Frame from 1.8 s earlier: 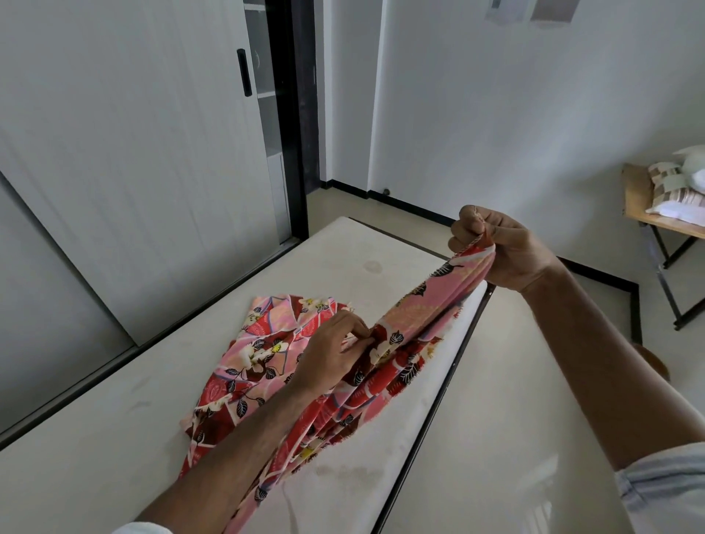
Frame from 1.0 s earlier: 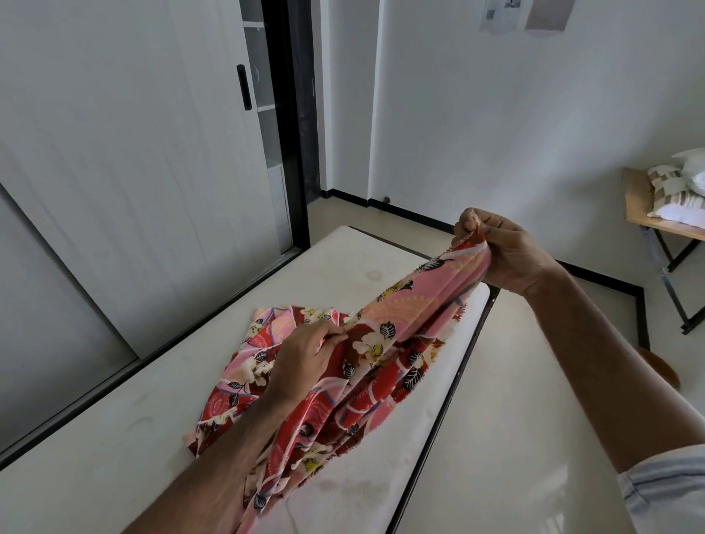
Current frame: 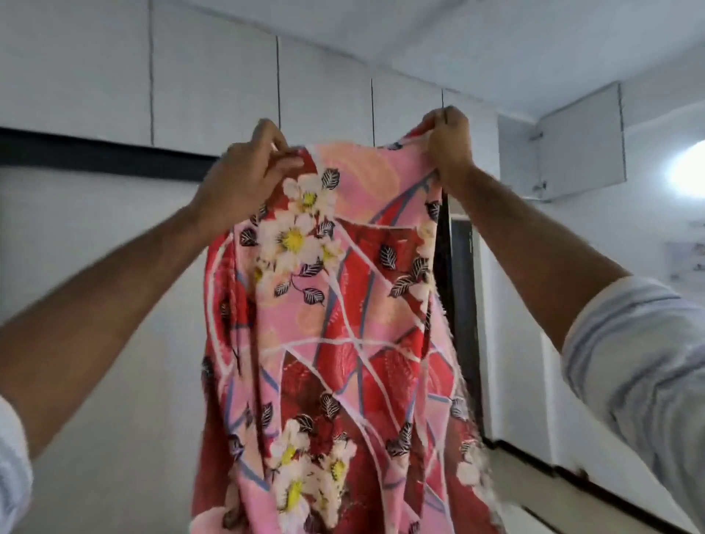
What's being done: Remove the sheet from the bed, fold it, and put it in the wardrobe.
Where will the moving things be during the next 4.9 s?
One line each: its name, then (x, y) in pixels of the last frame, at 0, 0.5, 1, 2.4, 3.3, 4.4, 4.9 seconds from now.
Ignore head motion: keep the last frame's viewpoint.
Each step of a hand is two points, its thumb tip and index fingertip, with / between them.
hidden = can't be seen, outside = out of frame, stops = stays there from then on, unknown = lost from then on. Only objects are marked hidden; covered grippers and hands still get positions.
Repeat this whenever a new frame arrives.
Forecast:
pink and red floral sheet: (336, 341) (354, 372) outside outside outside outside outside
left hand: (297, 158)/(281, 148) (312, 253)/(308, 252) (378, 499)/(371, 501) outside/(401, 523) outside (341, 530)/outside (332, 526)/outside
right hand: (442, 137)/(426, 129) (424, 170)/(410, 172) (467, 419)/(453, 422) (401, 531)/outside (410, 481)/(396, 476) (393, 398)/(387, 398) (407, 427)/(401, 435)

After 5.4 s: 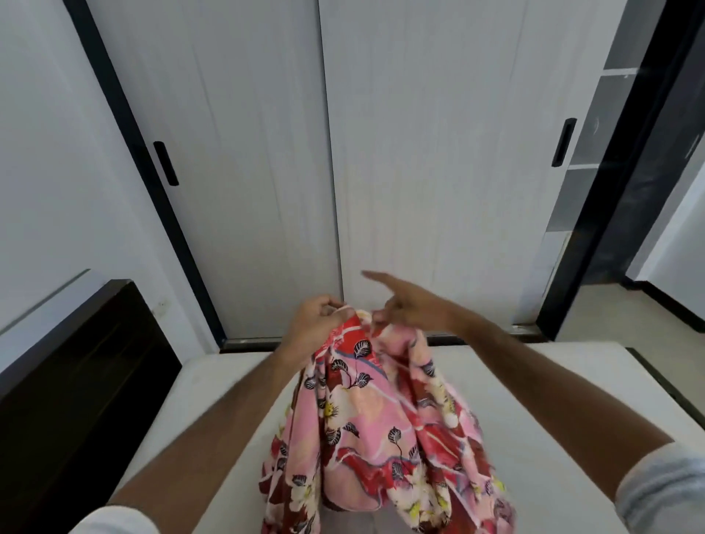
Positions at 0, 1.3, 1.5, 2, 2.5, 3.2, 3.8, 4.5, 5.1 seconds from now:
pink and red floral sheet: (380, 435) (429, 343) (439, 346) (446, 340) (446, 359) (430, 357) (433, 360) (364, 273) (329, 338)
left hand: (353, 312)/(347, 310) (383, 346)/(386, 312) (379, 344)/(395, 341) (400, 392)/(406, 375) (321, 433)/(319, 413) (418, 321)/(405, 303) (424, 323)/(421, 329) (243, 138)/(249, 136) (292, 191)/(287, 206)
right hand: (376, 317)/(365, 278) (481, 161)/(472, 160) (501, 151)/(490, 148) (505, 120)/(493, 115) (518, 176)/(505, 171) (462, 186)/(446, 181) (462, 182)/(443, 178) (471, 133)/(450, 130) (320, 218)/(318, 195)

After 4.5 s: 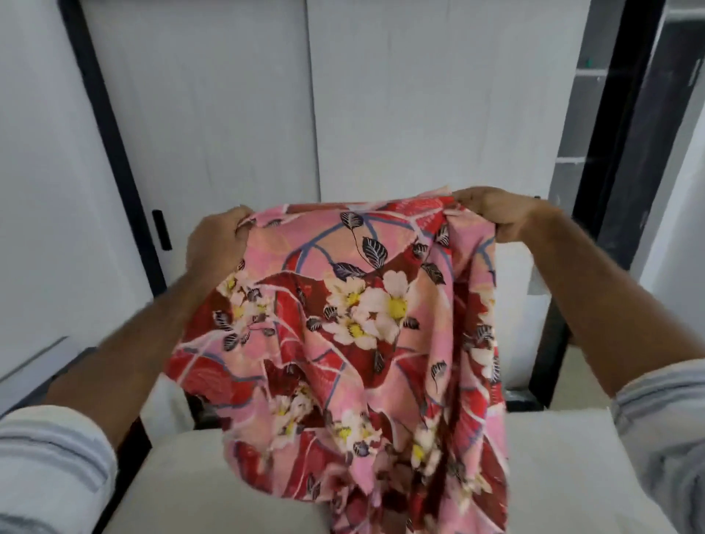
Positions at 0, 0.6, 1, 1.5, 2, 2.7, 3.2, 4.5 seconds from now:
pink and red floral sheet: (358, 347) (323, 416) (352, 404) (375, 395) (383, 384) (376, 381) (366, 373) (350, 382)
left hand: (246, 220)/(252, 217) (290, 268)/(285, 281) (329, 339)/(315, 307) (318, 374)/(305, 354) (277, 380)/(288, 364) (242, 340)/(257, 336) (245, 317)/(238, 318) (209, 312)/(206, 311)
right hand: (452, 220)/(433, 216) (316, 294)/(314, 270) (369, 258)/(348, 255) (401, 240)/(380, 230) (418, 240)/(395, 231) (417, 246)/(400, 240) (418, 241)/(402, 238) (397, 270)/(393, 278)

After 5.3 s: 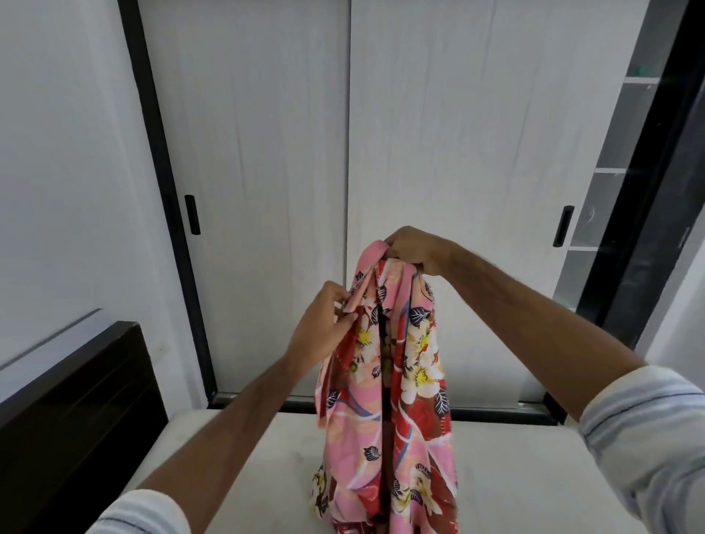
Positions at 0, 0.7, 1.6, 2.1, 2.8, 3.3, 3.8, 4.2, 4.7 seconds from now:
pink and red floral sheet: (386, 396) (397, 399) (402, 397) (398, 396) (399, 395) (399, 395) (401, 395) (401, 387) (398, 345)
left hand: (358, 312)/(348, 300) (350, 341)/(343, 331) (378, 355)/(365, 341) (374, 351)/(355, 340) (379, 352)/(374, 332) (375, 340)/(354, 340) (365, 347)/(347, 344) (327, 317)/(322, 317) (271, 258)/(272, 256)
right hand: (392, 260)/(388, 266) (408, 246)/(397, 250) (404, 245)/(395, 249) (402, 245)/(393, 249) (404, 246)/(393, 251) (400, 247)/(392, 251) (415, 248)/(406, 251) (426, 248)/(418, 252) (430, 207)/(422, 212)

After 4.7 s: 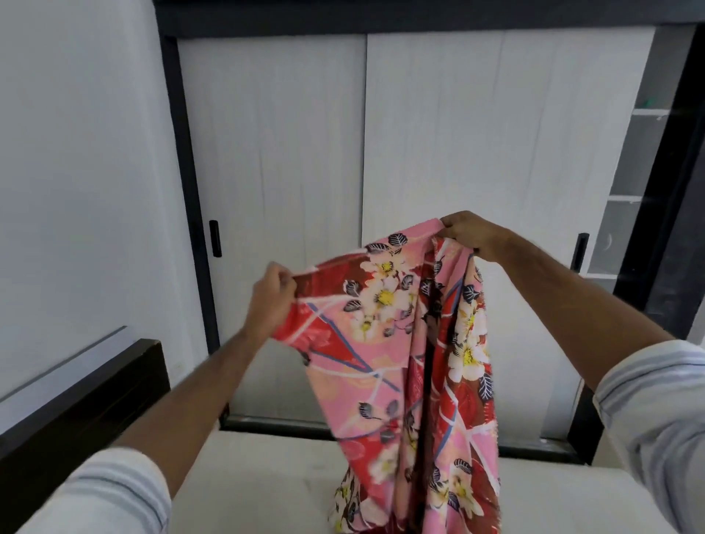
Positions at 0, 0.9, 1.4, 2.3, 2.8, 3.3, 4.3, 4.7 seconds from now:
pink and red floral sheet: (408, 369) (400, 294) (312, 286) (293, 474) (315, 506) outside outside outside
left hand: (288, 282)/(289, 280) (194, 107)/(196, 108) unknown
right hand: (438, 236)/(430, 240) (478, 119)/(465, 128) outside (418, 280)/(412, 287) (381, 315)/(378, 318) (290, 411)/(284, 414) (284, 429)/(276, 427) (285, 428)/(276, 422)

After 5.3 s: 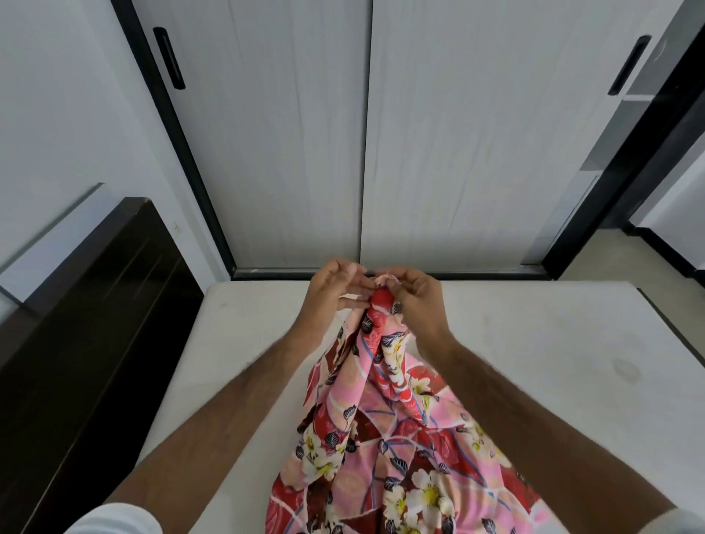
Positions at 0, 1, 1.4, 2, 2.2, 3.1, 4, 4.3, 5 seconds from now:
pink and red floral sheet: (380, 429) (425, 454) (427, 454) (427, 460) (424, 451) (467, 447) (461, 438) (462, 434) (456, 386)
left hand: (355, 269)/(361, 274) (464, 354)/(456, 334) (446, 355)/(445, 344) (418, 377)/(427, 372) (411, 396)/(412, 384) (444, 400)/(448, 391) (408, 388)/(418, 384) (389, 372)/(397, 376) (315, 322)/(317, 320)
right hand: (387, 283)/(379, 279) (506, 276)/(497, 268) (525, 277)/(513, 272) (527, 280)/(515, 276) (546, 280)/(537, 273) (636, 295)/(641, 287) (638, 289)/(644, 279) (648, 285)/(652, 276) (595, 222)/(604, 207)

